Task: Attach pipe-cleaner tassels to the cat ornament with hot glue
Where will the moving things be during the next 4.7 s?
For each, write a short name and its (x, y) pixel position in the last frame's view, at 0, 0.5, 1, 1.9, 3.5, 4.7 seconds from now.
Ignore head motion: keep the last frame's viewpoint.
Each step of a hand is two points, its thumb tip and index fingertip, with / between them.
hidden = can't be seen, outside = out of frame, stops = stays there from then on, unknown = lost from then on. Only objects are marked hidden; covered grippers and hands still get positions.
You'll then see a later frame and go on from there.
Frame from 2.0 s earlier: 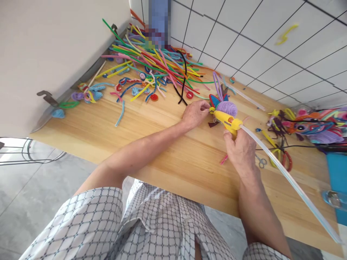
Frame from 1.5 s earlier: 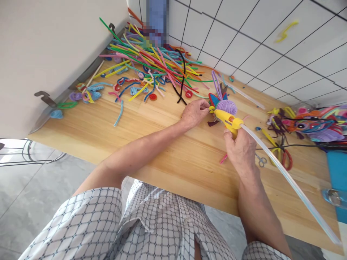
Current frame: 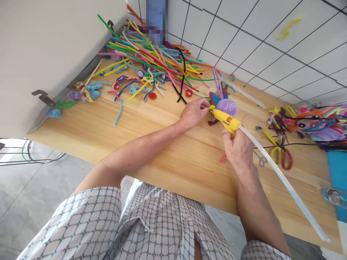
yellow hot glue gun: (227, 121) (228, 121) (230, 121) (229, 121) (330, 180) (333, 184)
pipe-cleaner cat ornament with tassels: (224, 105) (224, 105) (224, 105) (225, 105) (227, 108) (280, 96)
left hand: (208, 108)/(211, 108) (208, 108)/(211, 108) (207, 108)/(211, 108) (207, 108)/(210, 108) (206, 101)/(205, 104) (209, 87)/(210, 93)
right hand: (225, 131)/(227, 129) (225, 131)/(227, 129) (226, 132)/(229, 129) (226, 131)/(228, 129) (310, 185)/(326, 193) (272, 111)/(285, 85)

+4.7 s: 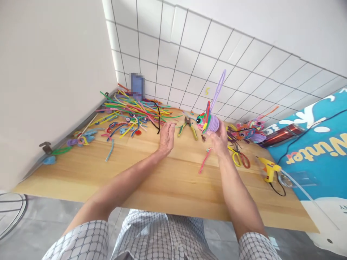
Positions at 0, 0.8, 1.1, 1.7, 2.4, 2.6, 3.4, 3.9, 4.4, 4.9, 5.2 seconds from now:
pipe-cleaner cat ornament with tassels: (208, 122) (224, 115) (215, 113) (209, 109) (208, 110) (208, 110) (221, 116) (220, 116) (215, 116) (214, 120) (212, 124)
left hand: (174, 122)/(177, 125) (228, 133)/(216, 119) (219, 128)/(205, 114) (214, 125)/(199, 109) (211, 124)/(200, 108) (211, 124)/(199, 108) (218, 127)/(204, 114) (204, 111)/(197, 119) (213, 130)/(205, 113) (212, 133)/(204, 116) (209, 124)/(204, 117)
right hand: (208, 130)/(210, 117) (232, 125)/(220, 123) (221, 124)/(217, 122) (221, 120)/(219, 123) (216, 122)/(214, 124) (218, 122)/(217, 119) (219, 124)/(220, 121) (217, 124)/(220, 120) (212, 124)/(212, 120) (225, 118)/(224, 117) (219, 120)/(218, 123)

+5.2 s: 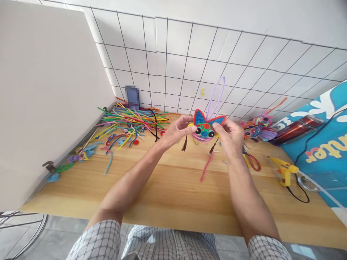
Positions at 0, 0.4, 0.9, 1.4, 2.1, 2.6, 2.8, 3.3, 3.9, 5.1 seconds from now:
pipe-cleaner cat ornament with tassels: (205, 129) (197, 132) (199, 133) (199, 135) (198, 132) (206, 127) (209, 125) (215, 123) (212, 122) (201, 128)
left hand: (199, 129)/(196, 122) (194, 122)/(191, 126) (192, 119)/(189, 128) (193, 122)/(189, 128) (191, 116)/(190, 124) (196, 133)/(194, 130) (196, 130)/(191, 135) (197, 135)/(192, 138) (188, 129)/(185, 129) (199, 139)/(195, 132)
right hand: (212, 123)/(213, 126) (205, 127)/(205, 127) (208, 125)/(207, 128) (207, 125)/(206, 128) (208, 124)/(207, 126) (216, 119)/(215, 125) (222, 116)/(219, 123) (229, 114)/(228, 124) (225, 117)/(226, 124) (208, 123)/(209, 123)

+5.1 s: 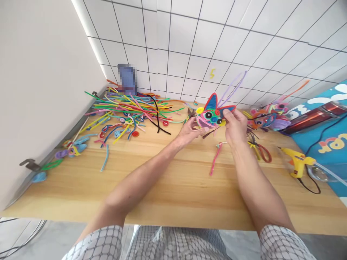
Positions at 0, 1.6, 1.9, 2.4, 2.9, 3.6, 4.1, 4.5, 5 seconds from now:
pipe-cleaner cat ornament with tassels: (212, 116) (207, 118) (205, 120) (212, 124) (225, 103) (219, 98) (216, 97) (215, 104) (213, 95)
left hand: (210, 129)/(204, 121) (210, 133)/(201, 122) (209, 133)/(199, 124) (210, 136)/(203, 123) (205, 133)/(201, 132) (206, 140)/(207, 141) (206, 144)/(206, 145) stops
right hand: (222, 109)/(221, 110) (220, 110)/(215, 116) (218, 111)/(214, 115) (231, 92)/(229, 95) (248, 46)/(244, 50) (251, 33)/(250, 27) (252, 29)/(254, 24) (252, 38)/(252, 29) (251, 6)/(250, 18)

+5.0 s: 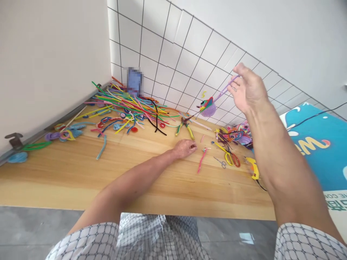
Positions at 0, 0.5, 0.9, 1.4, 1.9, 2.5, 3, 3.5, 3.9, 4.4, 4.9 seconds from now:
pipe-cleaner cat ornament with tassels: (208, 108) (204, 111) (201, 114) (205, 116) (208, 112) (200, 113) (208, 109) (207, 106) (202, 111) (195, 130) (185, 129)
left hand: (195, 148)/(195, 150) (195, 147)/(195, 148) (196, 147)/(195, 149) (196, 148)/(195, 149) (195, 148)/(195, 149) (196, 147)/(195, 149) (195, 148)/(195, 149) (197, 135)/(195, 139) (201, 123)/(188, 106) (195, 134)/(188, 124) (188, 128)/(181, 125)

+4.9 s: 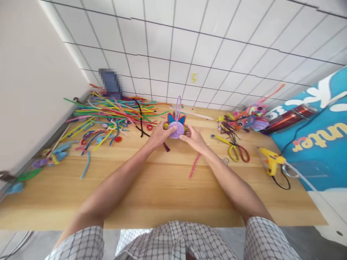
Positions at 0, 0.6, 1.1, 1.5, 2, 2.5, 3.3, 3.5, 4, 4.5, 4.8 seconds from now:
left hand: (177, 127)/(171, 123) (178, 136)/(172, 124) (179, 136)/(175, 121) (177, 136)/(175, 121) (174, 130)/(169, 119) (174, 129)/(173, 135) (187, 150)/(185, 151) (187, 151)/(185, 152) (187, 151)/(186, 152) (186, 151)/(183, 153) (185, 150)/(184, 154)
right hand: (179, 136)/(181, 126) (185, 131)/(185, 126) (185, 132)/(185, 126) (192, 133)/(192, 128) (213, 147)/(211, 145) (206, 150)/(204, 149) (204, 151)/(205, 149) (203, 152)/(204, 150) (204, 151)/(205, 149) (202, 150)/(202, 150) (220, 143)/(218, 143)

